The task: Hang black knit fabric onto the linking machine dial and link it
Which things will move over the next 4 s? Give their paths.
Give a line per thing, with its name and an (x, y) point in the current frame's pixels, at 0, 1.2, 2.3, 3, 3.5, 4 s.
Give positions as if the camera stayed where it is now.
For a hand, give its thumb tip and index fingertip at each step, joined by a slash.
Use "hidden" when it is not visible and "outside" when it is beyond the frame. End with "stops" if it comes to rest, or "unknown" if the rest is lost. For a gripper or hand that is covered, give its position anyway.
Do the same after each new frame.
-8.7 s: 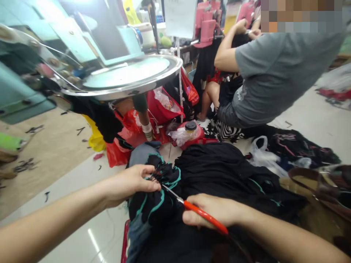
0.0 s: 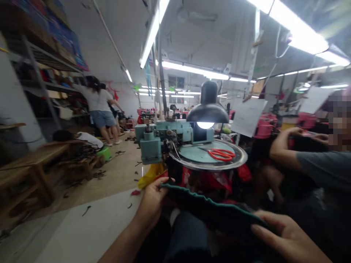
black knit fabric with teal edge: (211, 212) (214, 210) (196, 230) (211, 215) (207, 184) (208, 175)
left hand: (177, 186)/(173, 183) (179, 192)/(176, 194) (197, 212)/(204, 223) (205, 202)/(207, 198) (203, 183)/(202, 183) (202, 174)/(206, 172)
right hand: (250, 227)/(248, 235) (257, 211)/(251, 212) (210, 224)/(205, 213) (218, 212)/(211, 198) (218, 187)/(215, 179) (214, 177)/(212, 164)

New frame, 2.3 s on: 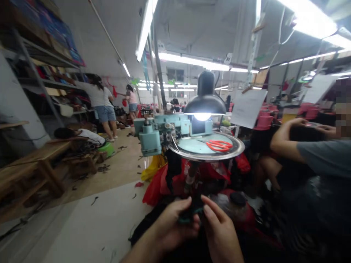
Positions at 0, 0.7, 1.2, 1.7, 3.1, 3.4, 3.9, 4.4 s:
black knit fabric with teal edge: (192, 212) (206, 199) (202, 172) (203, 163) (202, 151) stops
left hand: (193, 197)/(200, 207) (201, 188)/(203, 185) (199, 171)/(198, 171) (198, 162)/(201, 160) (197, 151)/(201, 152) stops
right hand: (205, 206)/(201, 197) (212, 196)/(206, 184) (213, 174)/(210, 166) (209, 164)/(207, 153) (190, 155)/(211, 145) (191, 153)/(212, 145) (190, 155)/(210, 146) (190, 156)/(208, 146)

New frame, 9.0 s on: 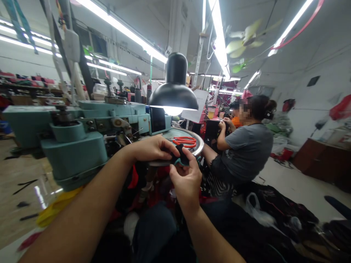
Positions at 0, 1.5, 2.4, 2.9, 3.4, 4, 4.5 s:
black knit fabric with teal edge: (182, 155) (183, 154) (189, 148) (186, 149) (188, 150) stops
left hand: (173, 160)/(179, 158) (173, 160)/(180, 158) (173, 160)/(181, 156) (177, 160)/(182, 150) (178, 158)/(174, 159) stops
right hand: (171, 165)/(182, 149) (173, 164)/(186, 149) (184, 161)/(199, 143) (186, 159)/(188, 143) (180, 160)/(199, 138) (183, 163)/(200, 143) (189, 160)/(195, 144)

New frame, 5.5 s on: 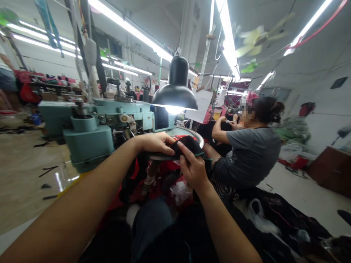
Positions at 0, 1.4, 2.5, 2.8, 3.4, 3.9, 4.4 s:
black knit fabric with teal edge: (188, 145) (194, 149) (196, 150) (192, 147) (199, 148) (198, 147) (194, 148)
left hand: (175, 156)/(176, 154) (181, 153)/(177, 155) (183, 155)/(178, 155) (182, 153)/(181, 153) (187, 152)/(193, 148) (187, 152)/(187, 153) (185, 152)/(188, 149)
right hand: (185, 157)/(183, 142) (195, 157)/(210, 138) (199, 159)/(210, 140) (195, 154)/(202, 139) (204, 155)/(214, 138) (202, 155)/(212, 135) (198, 156)/(204, 141)

